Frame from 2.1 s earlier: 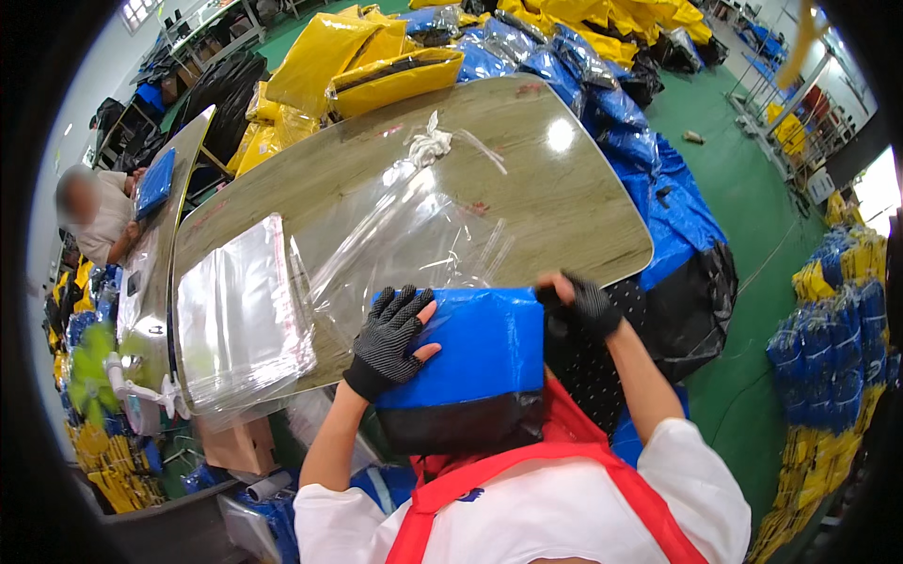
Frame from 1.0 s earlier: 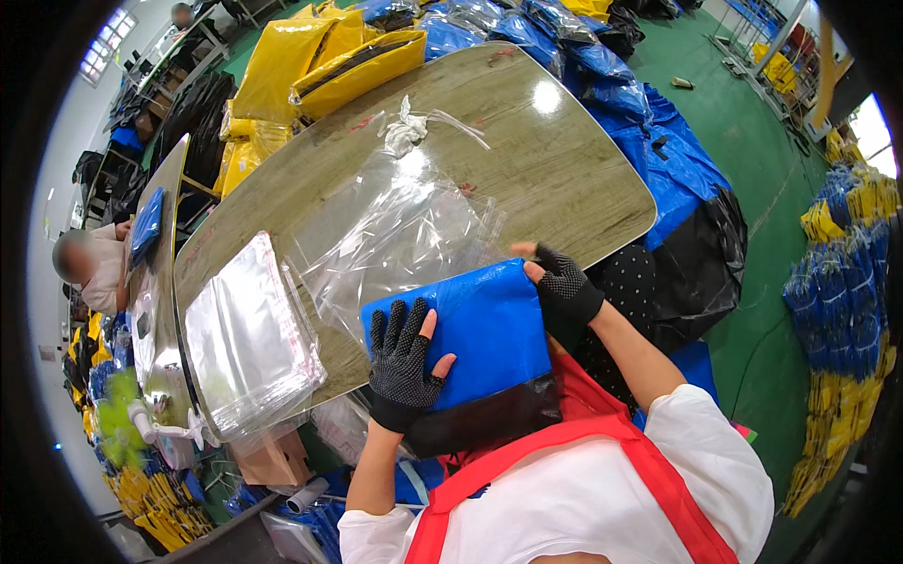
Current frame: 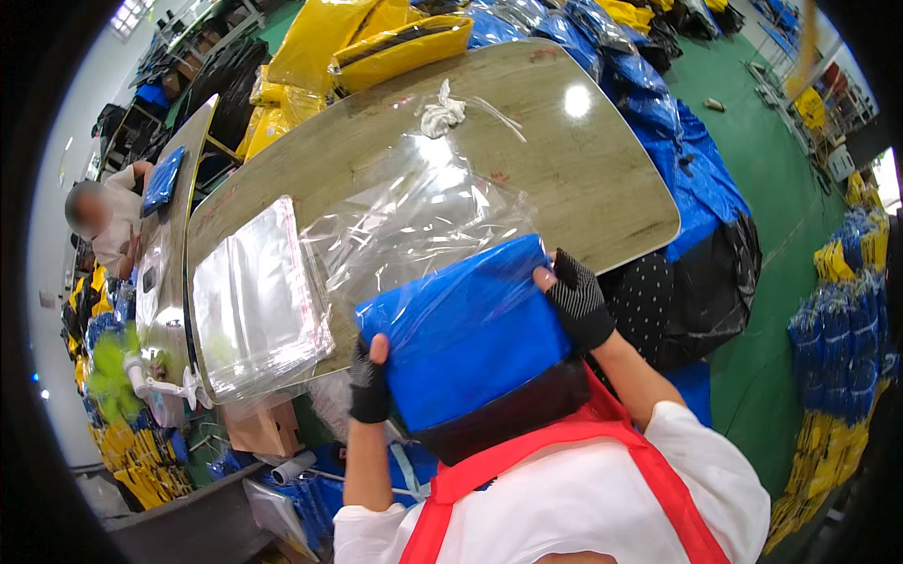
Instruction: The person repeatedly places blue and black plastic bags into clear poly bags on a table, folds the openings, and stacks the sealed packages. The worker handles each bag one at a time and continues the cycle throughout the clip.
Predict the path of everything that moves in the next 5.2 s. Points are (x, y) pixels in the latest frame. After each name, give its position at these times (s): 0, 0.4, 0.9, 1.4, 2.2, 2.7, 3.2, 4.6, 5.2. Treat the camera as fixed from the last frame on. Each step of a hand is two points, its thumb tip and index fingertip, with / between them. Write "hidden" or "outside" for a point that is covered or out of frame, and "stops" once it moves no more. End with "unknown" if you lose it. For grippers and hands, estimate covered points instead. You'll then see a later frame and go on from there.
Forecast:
blue and black plastic bag: (473, 345) (508, 350) (503, 359) (490, 359) (502, 379) (528, 368) (522, 374) (617, 264) (568, 163)
clear poly bag: (430, 240) (474, 227) (461, 248) (448, 242) (481, 291) (511, 275) (515, 317) (491, 210) (503, 105)
left hand: (380, 337)/(391, 318) (451, 379)/(435, 350) (407, 340)/(419, 327) (403, 342)/(408, 328) (451, 410)/(451, 371) (470, 384)/(463, 351) (470, 373)/(460, 344) (642, 228)/(636, 221) (472, 257)/(432, 226)
right hand: (535, 276)/(530, 270) (576, 335)/(575, 305) (590, 353)/(578, 313) (584, 325)/(577, 305) (567, 382)/(554, 340) (592, 332)/(573, 311) (577, 365)/(556, 328) (624, 301)/(624, 238) (689, 227)/(684, 203)

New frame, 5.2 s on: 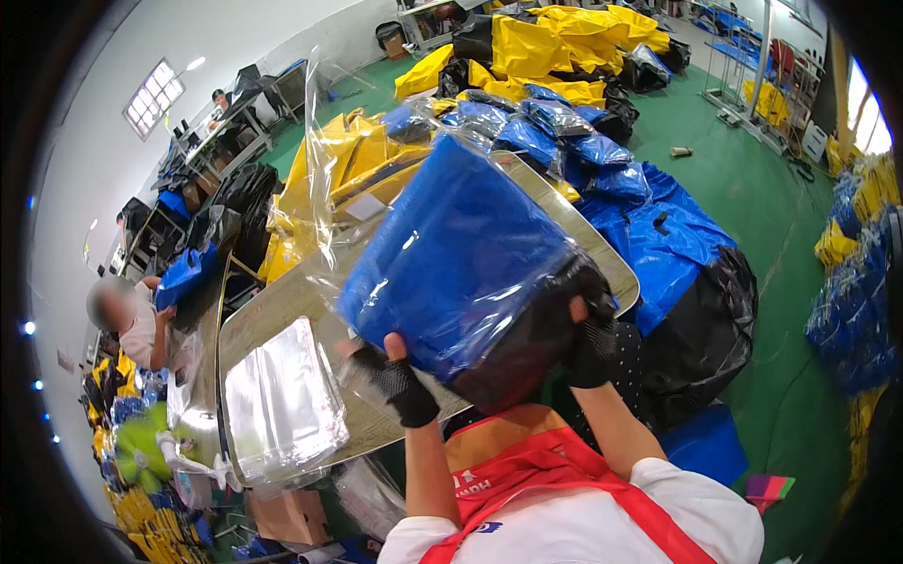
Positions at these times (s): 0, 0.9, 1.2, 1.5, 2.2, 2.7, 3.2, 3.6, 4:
blue and black plastic bag: (473, 275) (477, 294) (479, 293) (484, 287) (475, 247) (473, 259) (537, 273) (530, 289) (530, 303)
clear poly bag: (423, 247) (451, 273) (457, 272) (463, 265) (454, 228) (480, 275) (546, 272) (537, 285) (542, 306)
left hand: (422, 346)/(402, 329) (495, 311)/(484, 304) (508, 316)/(509, 297) (492, 298)/(487, 295) (438, 325)/(448, 304) (487, 284)/(438, 220) (389, 258)/(411, 263) (430, 288)/(414, 258) (427, 325)/(428, 321)
right hand: (567, 297)/(568, 280) (518, 329)/(529, 300) (521, 321)/(530, 300) (532, 313)/(539, 294) (578, 255)/(580, 244) (529, 307)/(529, 226) (618, 194)/(603, 193) (575, 191)/(569, 188) (599, 221)/(591, 220)

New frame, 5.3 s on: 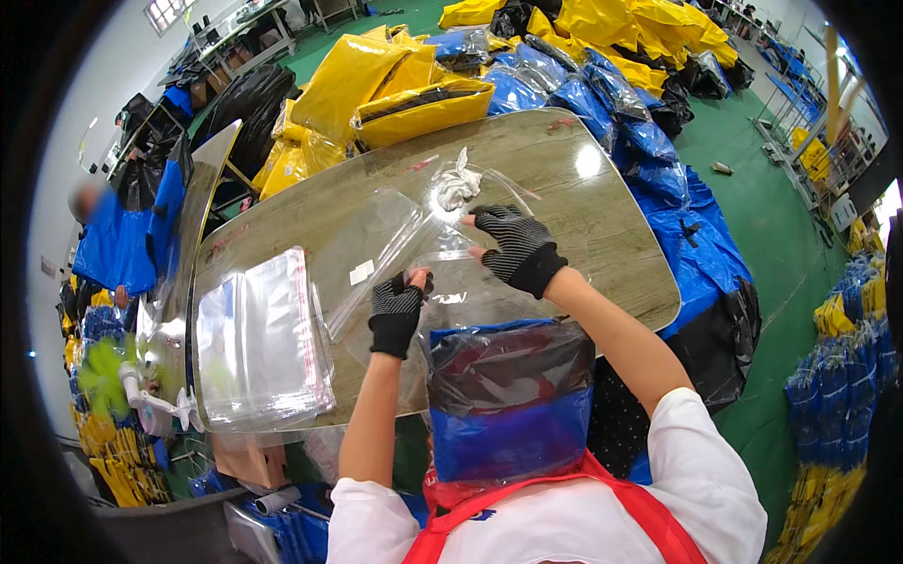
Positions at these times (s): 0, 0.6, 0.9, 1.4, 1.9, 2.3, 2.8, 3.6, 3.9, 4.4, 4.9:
blue and black plastic bag: (508, 399) (508, 399) (508, 399) (508, 399) (508, 399) (508, 399) (552, 352) hidden hidden hidden hidden
clear poly bag: (505, 374) (504, 359) (511, 361) (524, 346) (537, 347) (535, 365) (590, 338) hidden hidden hidden hidden
blue and black plastic bag: (705, 282) (705, 282) (705, 282) (705, 282) (705, 282) (705, 282) (712, 271) (586, 292) (490, 304) (501, 292) (461, 325)
thin adhesive backing strip: hidden hidden (435, 224) (516, 195) (588, 172) stops
left hand: (423, 270)/(429, 274) (410, 271)/(422, 268) (405, 268)/(420, 263) (392, 269)/(398, 261) (381, 283)/(400, 276) (390, 354)/(408, 339) (516, 299)/(507, 282) (415, 226)/(401, 215) (296, 297)/(263, 279) (510, 311)/(509, 270) (471, 339)/(461, 306)
right hand: (475, 247)/(473, 217) (422, 263)/(428, 258) (453, 189)/(457, 183) (604, 205)/(586, 213) (591, 225)/(571, 226) (628, 303)/(628, 289) (690, 234)/(702, 229) (474, 434)/(465, 391) (602, 232)/(611, 225) (639, 246)/(635, 226) (632, 399)/(625, 382)

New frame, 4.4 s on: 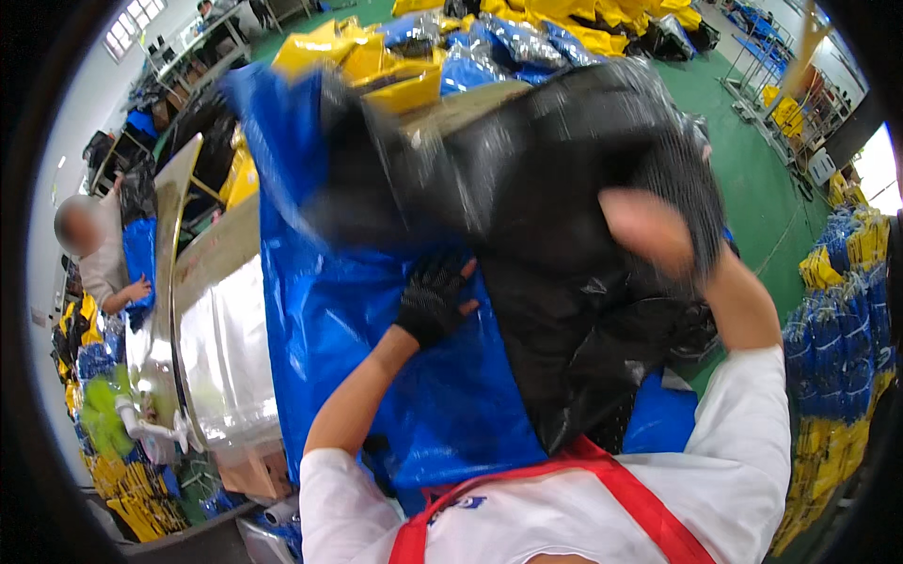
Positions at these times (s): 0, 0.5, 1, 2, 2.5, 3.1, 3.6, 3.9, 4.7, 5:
blue and black plastic bag: (473, 282) (447, 355) (461, 383) (496, 314) (524, 332) (473, 300) (496, 291) (503, 277) (467, 282) (468, 278)
left hand: (475, 302)/(469, 260) (430, 335)/(420, 302) (224, 385)/(252, 369) (476, 305)/(462, 250) (526, 392)/(532, 336) (315, 375)/(294, 331) (325, 420)/(308, 379) (294, 332)/(265, 297) (465, 335)/(450, 274) (466, 308)/(449, 265)
right hand: (593, 221)/(587, 201) (606, 383)/(595, 367) (623, 396)/(619, 390) (553, 283)/(567, 233) (613, 385)/(602, 371) (554, 231)/(564, 230) (631, 235)/(634, 234) (641, 237)/(641, 234) (577, 255)/(598, 250) (594, 253)/(602, 243)

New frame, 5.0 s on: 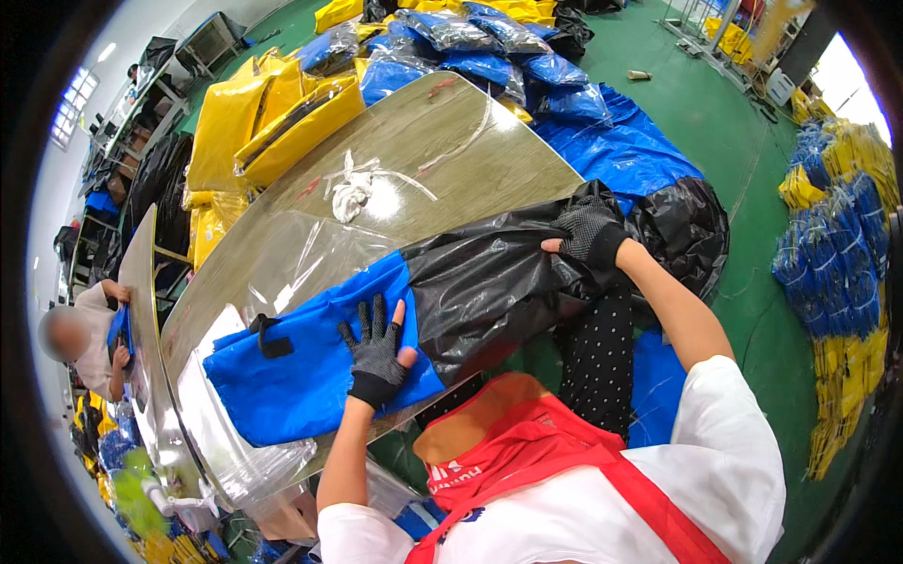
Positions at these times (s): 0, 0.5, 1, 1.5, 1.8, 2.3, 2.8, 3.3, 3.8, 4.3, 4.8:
blue and black plastic bag: (416, 313) (435, 326) (362, 389) (361, 391) (353, 401) (460, 342) (458, 333) (441, 349) (517, 249) (532, 325) (526, 389)
clear poly bag: (317, 261) (317, 261) (317, 261) (317, 261) (317, 261) (317, 261) (317, 261) (317, 261) (317, 261) (366, 322) (369, 344)
left hand: (423, 343)/(398, 300) (505, 323)/(465, 271) (470, 375)/(477, 338) (262, 423)/(262, 421) (241, 443)/(250, 412) (467, 278)/(437, 247) (459, 263)/(440, 225) (413, 398)/(410, 358) (482, 232)/(462, 216) (430, 374)/(409, 338) (393, 378)/(391, 354)
right hand: (546, 252)/(555, 236) (634, 243)/(656, 234) (446, 397)/(416, 366) (356, 420)/(341, 364) (347, 386)/(335, 354) (443, 416)/(433, 395) (520, 304)/(505, 279) (535, 356)/(520, 304) (575, 280)/(559, 265) (613, 343)/(595, 318) (602, 403)/(584, 384)

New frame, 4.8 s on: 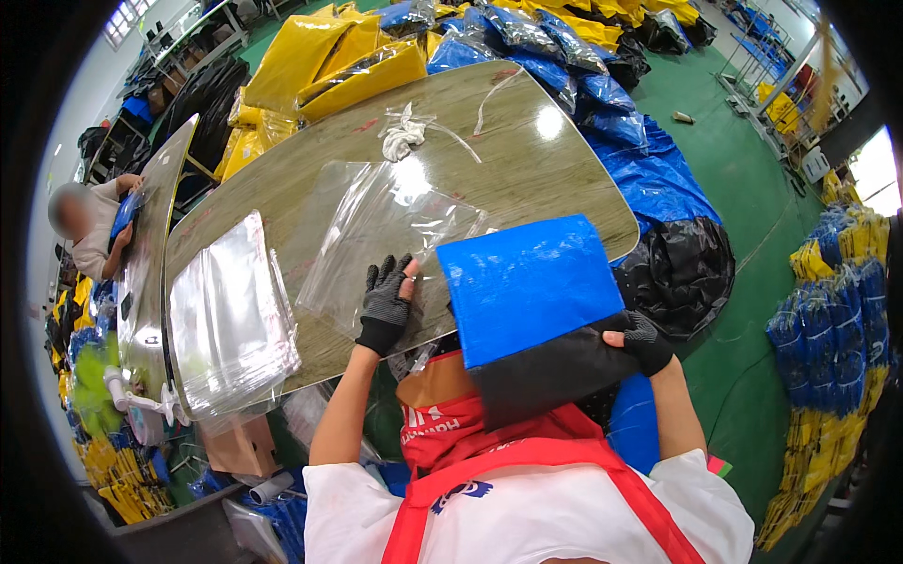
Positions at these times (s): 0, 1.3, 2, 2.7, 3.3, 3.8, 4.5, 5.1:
blue and black plastic bag: (536, 313) (444, 365) (440, 394) (434, 407) (442, 397) (427, 399) (428, 264) (513, 206)
clear poly bag: (392, 251) (415, 248) (398, 260) (400, 295) (415, 308) (413, 332) (366, 243) (474, 172)
left hand: (410, 280)/(413, 261) (359, 353)/(336, 334) (382, 420)/(378, 397) (398, 443)/(382, 411) (401, 422)/(383, 388) (375, 418)/(371, 390) (460, 367)/(452, 343) (644, 347)/(650, 271)
right hand: (604, 339)/(589, 324) (510, 324)/(514, 336) (499, 360)/(487, 349) (494, 382)/(485, 366) (513, 358)/(494, 351) (476, 405)/(470, 345) (522, 324)/(525, 262) (577, 272)/(588, 245)

